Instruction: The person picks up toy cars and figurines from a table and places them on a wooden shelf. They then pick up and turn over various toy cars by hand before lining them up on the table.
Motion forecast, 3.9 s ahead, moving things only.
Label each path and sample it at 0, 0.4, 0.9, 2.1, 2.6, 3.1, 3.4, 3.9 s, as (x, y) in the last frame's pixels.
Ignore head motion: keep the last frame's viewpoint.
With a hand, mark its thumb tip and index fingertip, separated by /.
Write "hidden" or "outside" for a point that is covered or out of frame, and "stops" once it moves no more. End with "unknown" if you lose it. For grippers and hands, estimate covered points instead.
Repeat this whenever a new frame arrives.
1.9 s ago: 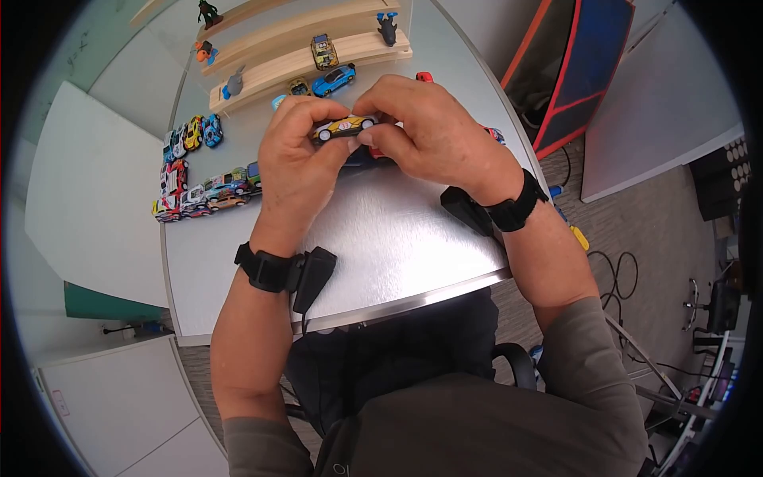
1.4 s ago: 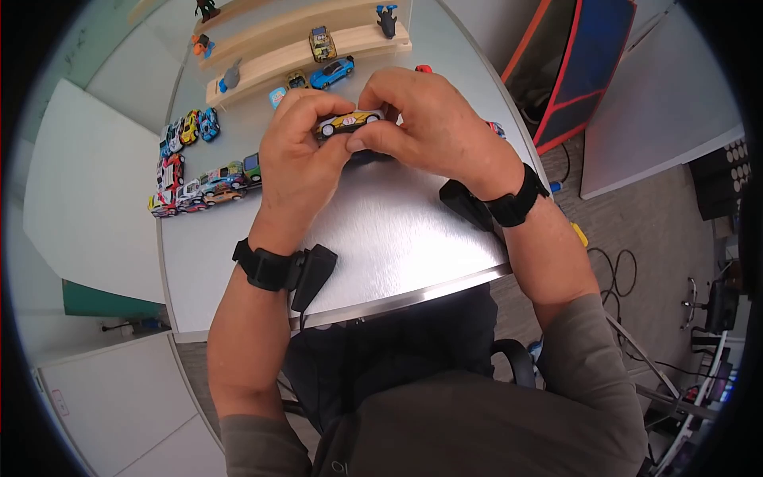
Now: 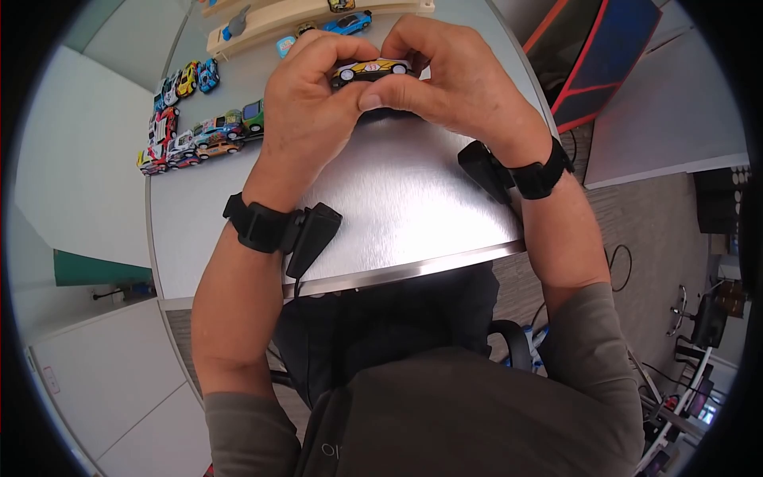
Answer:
left hand: (376, 85)/(370, 55) (365, 80)/(361, 50) (364, 81)/(360, 51) (377, 77)/(371, 45) (363, 82)/(361, 53) (351, 239)/(358, 211) (342, 327)/(344, 295) (288, 306)/(283, 289)
right hand: (369, 93)/(396, 68) (390, 71)/(374, 49) (397, 74)/(380, 53) (379, 78)/(378, 69) (392, 83)/(392, 78) (395, 87)/(397, 79) (389, 98)/(390, 88) (385, 96)/(382, 86)

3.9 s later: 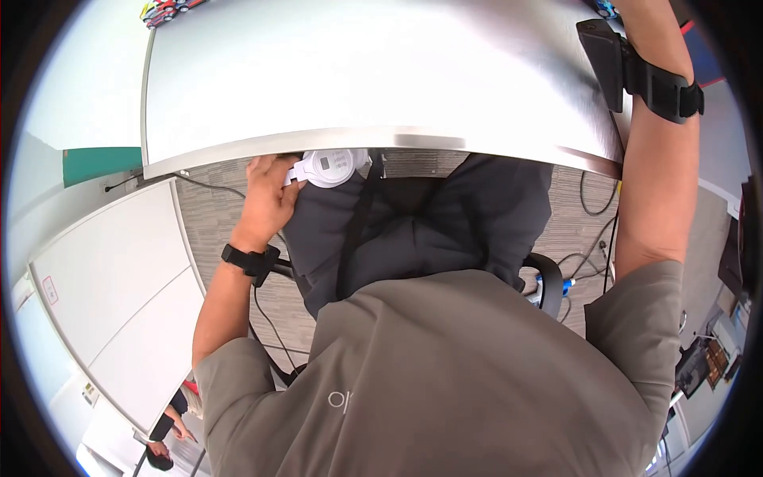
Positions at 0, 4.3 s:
left hand: (301, 181)/(299, 160) (321, 160)/(318, 138)

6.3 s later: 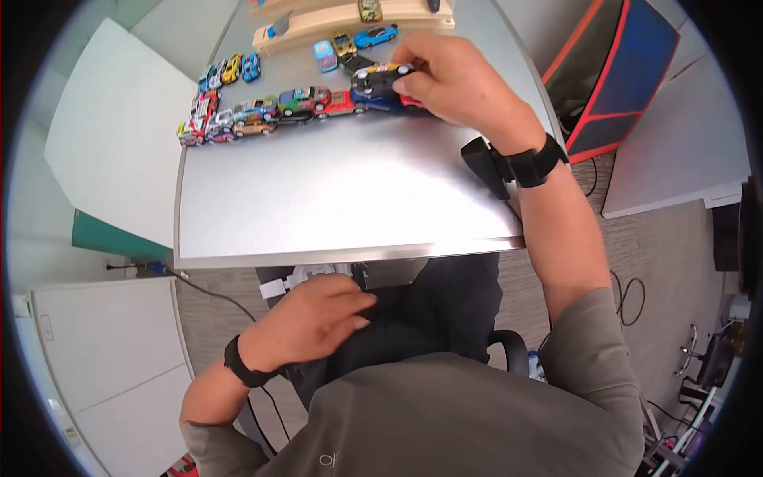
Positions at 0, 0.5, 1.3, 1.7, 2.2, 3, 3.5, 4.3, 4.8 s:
yellow and white toy car: (381, 78) (398, 48) (377, 55) (380, 60) (388, 66) (385, 67) (383, 67) (392, 72) (377, 65)
left hand: (356, 319)/(370, 293) (382, 44)/(387, 2) (370, 66)/(376, 43) (373, 71)/(376, 46) (379, 79)/(388, 52) (378, 77)/(386, 52) (376, 77)/(382, 53) (386, 86)/(390, 59) (372, 74)/(378, 50)
right hand: (399, 82)/(402, 69) (419, 57)/(418, 48) (403, 65)/(393, 47) (399, 64)/(392, 47) (379, 87)/(403, 56) (386, 89)/(398, 56) (392, 76)/(395, 53) (377, 105)/(406, 64) (406, 78)/(392, 57)

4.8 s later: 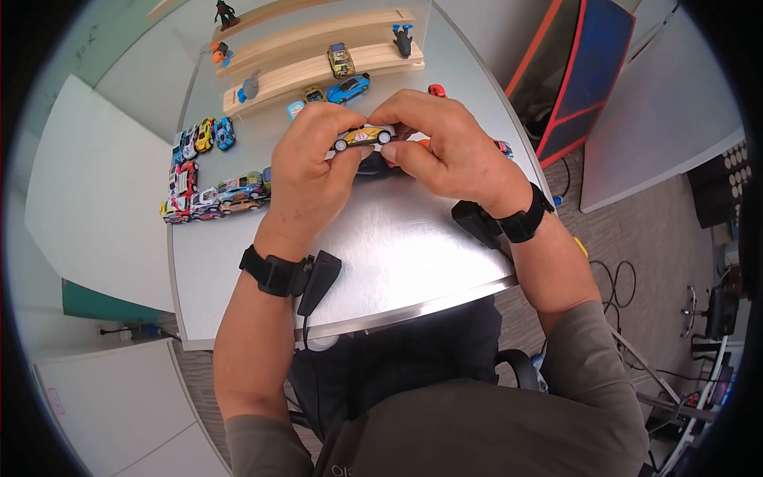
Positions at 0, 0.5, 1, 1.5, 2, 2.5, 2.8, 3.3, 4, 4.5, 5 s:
yellow and white toy car: (362, 136) (378, 142) (378, 145) (363, 138) (379, 145) (377, 146) (364, 141) (380, 147) (361, 138) (374, 143) (368, 142)
left hand: (357, 145)/(362, 120) (371, 155)/(376, 131) unknown
right hand: (394, 149)/(378, 127) (372, 169)/(392, 132) (373, 180)/(393, 136) (387, 152)/(378, 127) (372, 177)/(394, 135) (376, 179)/(393, 136) (386, 160)/(380, 130) (372, 179)/(397, 138) (380, 160)/(377, 127) (373, 168)/(390, 134) (377, 171)/(382, 133)

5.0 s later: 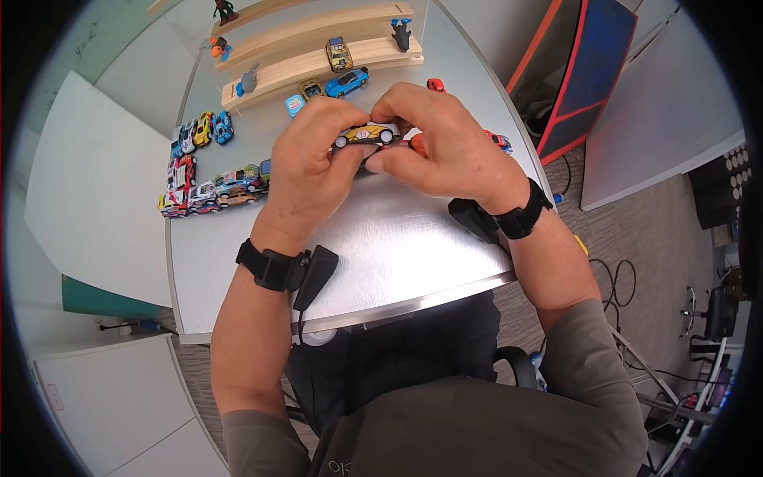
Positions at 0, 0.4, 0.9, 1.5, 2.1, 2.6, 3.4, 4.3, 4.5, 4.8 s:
yellow and white toy car: (365, 135) (367, 134) (373, 138) (363, 134) (373, 139) (367, 137) (373, 140) (363, 106) (360, 111) (363, 126)
left hand: (360, 145)/(366, 120) (359, 146)/(366, 121) (362, 149)/(371, 124) (358, 144)/(365, 120) (363, 151)/(372, 125) (359, 148)/(367, 125) (363, 149)/(374, 125) (334, 130)/(333, 88) (337, 133)/(339, 101) (341, 139)/(345, 112)
right hand: (373, 164)/(379, 126) (376, 151)/(381, 125) (368, 175)/(392, 131) (380, 147)/(381, 125) (367, 176)/(388, 130) (378, 161)/(383, 128) (368, 171)/(388, 130) (388, 113)/(389, 103) (385, 116)/(387, 100) (382, 135)/(377, 111)

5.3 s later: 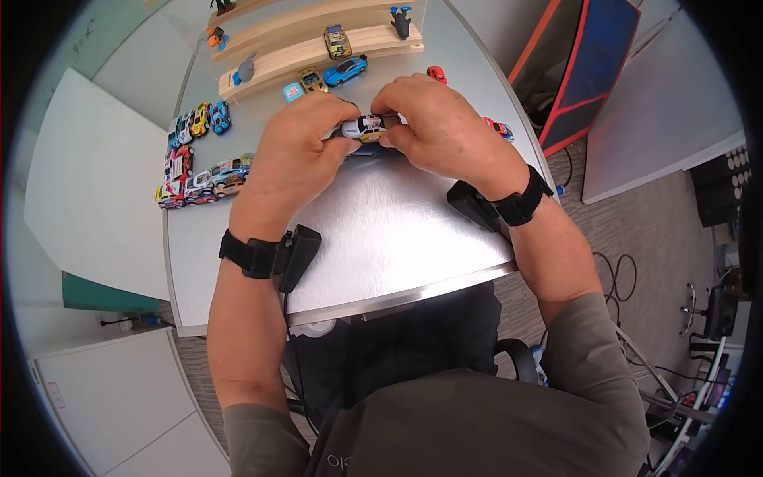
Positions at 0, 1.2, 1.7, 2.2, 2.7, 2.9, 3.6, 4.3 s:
small red toy car: (436, 75) (436, 75) (436, 75) (436, 75) (436, 75) (438, 78) (444, 97) (441, 112)
left hand: (352, 143)/(355, 116) (353, 145)/(356, 113) (301, 105)/(301, 85) (303, 108)/(303, 87) stops
right hand: (391, 127)/(382, 111) (390, 129)/(384, 115) (420, 62)/(421, 63) (432, 52)/(430, 57) (438, 48)/(436, 52) (441, 62)/(437, 63) (444, 93)/(433, 88) (454, 107)/(433, 100)

